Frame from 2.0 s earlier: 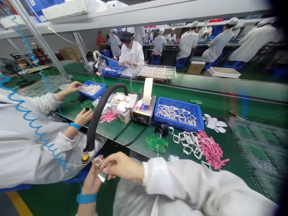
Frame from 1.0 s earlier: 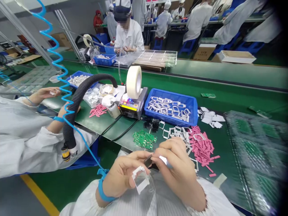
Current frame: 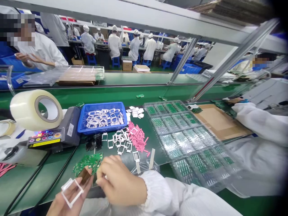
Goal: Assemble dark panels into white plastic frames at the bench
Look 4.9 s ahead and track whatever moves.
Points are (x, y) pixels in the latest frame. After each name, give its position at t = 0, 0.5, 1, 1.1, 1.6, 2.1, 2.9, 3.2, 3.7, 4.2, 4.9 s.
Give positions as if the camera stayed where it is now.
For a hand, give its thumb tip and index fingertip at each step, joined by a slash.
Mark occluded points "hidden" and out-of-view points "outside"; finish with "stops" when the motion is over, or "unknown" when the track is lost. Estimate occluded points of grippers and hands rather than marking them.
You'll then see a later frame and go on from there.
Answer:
white plastic frame: outside (61, 214) outside outside outside outside outside outside outside (84, 215) (89, 192)
dark glass panel: (70, 194) (75, 189) (57, 211) (54, 214) (74, 203) (85, 188) (66, 198) (61, 201) (79, 212) (85, 214) (89, 192)
small metal blade: (85, 192) (87, 193) hidden hidden hidden hidden (85, 186) (81, 188) (74, 187) (83, 181) hidden
right hand: (99, 180)/(100, 180) (82, 189)/(75, 179) outside/(60, 198) outside/(61, 194) (79, 186)/(80, 189) (91, 183)/(95, 184) (71, 200)/(64, 192) (73, 189)/(70, 186) (85, 205)/(68, 211) (86, 205)/outside (129, 120)/(129, 116)

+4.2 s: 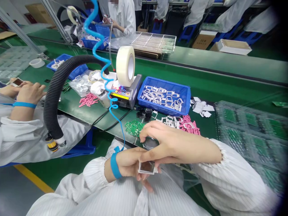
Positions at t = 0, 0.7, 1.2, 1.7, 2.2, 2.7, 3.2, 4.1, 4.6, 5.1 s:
white plastic frame: (147, 167) (143, 151) (142, 149) (146, 147) (142, 157) (139, 148) (138, 150) (130, 156) (83, 149) (85, 151)
dark glass panel: (147, 166) (143, 151) (142, 149) (146, 147) (142, 157) (139, 148) (138, 150) (130, 156) (83, 149) (85, 151)
white backing sheet: hidden hidden (208, 115) (202, 125) (154, 149) (145, 136) (144, 140) (144, 153) (146, 152) (149, 151)
small metal blade: (151, 143) hidden hidden hidden hidden (157, 144) hidden hidden hidden hidden
left hand: (153, 157)/(158, 172) (143, 144)/(150, 146) (142, 142)/(148, 145) (143, 137)/(151, 142) (136, 150)/(147, 152) (133, 144)/(143, 143) (131, 146)/(144, 147) (130, 148)/(145, 153) (77, 147)/(84, 142) (80, 149)/(84, 144)
right hand: (152, 162)/(139, 162) (201, 113)/(200, 108) (203, 117)/(206, 114) (195, 124)/(192, 120) (151, 147)/(145, 140) (147, 135)/(143, 133) (147, 135)/(142, 136) (144, 152)/(137, 145) unknown

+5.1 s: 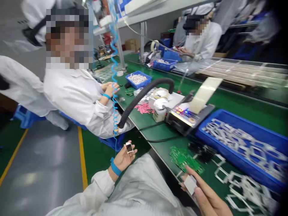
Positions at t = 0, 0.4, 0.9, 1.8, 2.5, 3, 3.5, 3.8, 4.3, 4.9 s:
white plastic frame: (129, 148) (191, 171) (210, 176) (201, 181) (203, 184) (205, 187) (196, 170) (195, 168) (171, 168) (116, 139)
dark glass panel: (129, 148) (191, 171) hidden hidden hidden hidden hidden hidden hidden (116, 139)
white backing sheet: (225, 206) (242, 210) (221, 183) (201, 181) (203, 183) (205, 186) (196, 170) (194, 167) hidden hidden
pink rubber strip: hidden hidden hidden outside hidden hidden hidden (203, 178) (175, 172) hidden
small metal blade: hidden hidden hidden hidden hidden (231, 195) (223, 195) (219, 195) hidden hidden
left hand: (127, 144)/(130, 142) (182, 165)/(190, 155) (209, 182)/(210, 167) (195, 171)/(203, 174) unknown

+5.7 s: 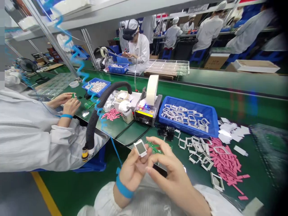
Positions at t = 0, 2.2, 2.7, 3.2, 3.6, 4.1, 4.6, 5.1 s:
white plastic frame: (140, 148) hidden hidden (192, 164) (195, 161) (177, 160) (182, 169) hidden
white backing sheet: hidden hidden hidden (192, 163) (195, 160) (188, 164) (182, 169) hidden
pink rubber strip: hidden hidden hidden (194, 172) (197, 169) (188, 173) (178, 177) hidden
green circuit board: hidden outside outside outside (221, 142) (178, 144) (202, 150) (184, 164)

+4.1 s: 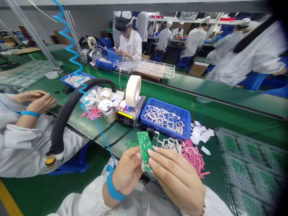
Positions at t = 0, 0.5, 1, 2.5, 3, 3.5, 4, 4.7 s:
white plastic frame: (144, 166) (148, 175) hidden hidden hidden hidden hidden hidden
white backing sheet: (155, 169) (148, 175) hidden hidden hidden hidden hidden hidden
pink rubber strip: (153, 178) (143, 183) hidden hidden hidden hidden hidden hidden
green circuit board: (146, 150) (161, 160) (145, 173) (177, 148) (213, 107) (234, 123) stops
white plastic frame: hidden hidden hidden hidden hidden hidden (155, 137) (111, 163)
left hand: (142, 152)/(149, 151) (144, 160)/(156, 169) (141, 155)/(150, 169) (160, 154)/(160, 145) unknown
right hand: (154, 167)/(147, 163) (179, 168)/(177, 169) (161, 161)/(162, 161) (162, 159)/(160, 157) (202, 111)/(203, 109) (178, 118)/(180, 114) (162, 137)/(160, 139) (139, 136)/(139, 135)

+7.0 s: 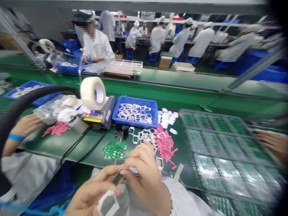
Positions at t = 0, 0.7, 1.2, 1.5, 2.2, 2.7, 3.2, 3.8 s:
white plastic frame: (108, 204) (103, 187) (100, 178) (103, 183) (94, 206) (100, 200) (86, 172) (94, 175)
dark glass panel: (118, 177) (115, 168) (110, 164) (113, 171) (108, 177) (111, 172) (97, 161) (104, 167)
small metal blade: hidden hidden (130, 162) (123, 164) (126, 171) (126, 169) (117, 164) (114, 166)
right hand: (125, 165)/(124, 170) (122, 166)/(122, 171) (129, 164)/(127, 156) (109, 175)/(109, 167) (117, 167)/(115, 170) (119, 161)/(117, 166) (123, 160)/(124, 165) (109, 164)/(112, 157)

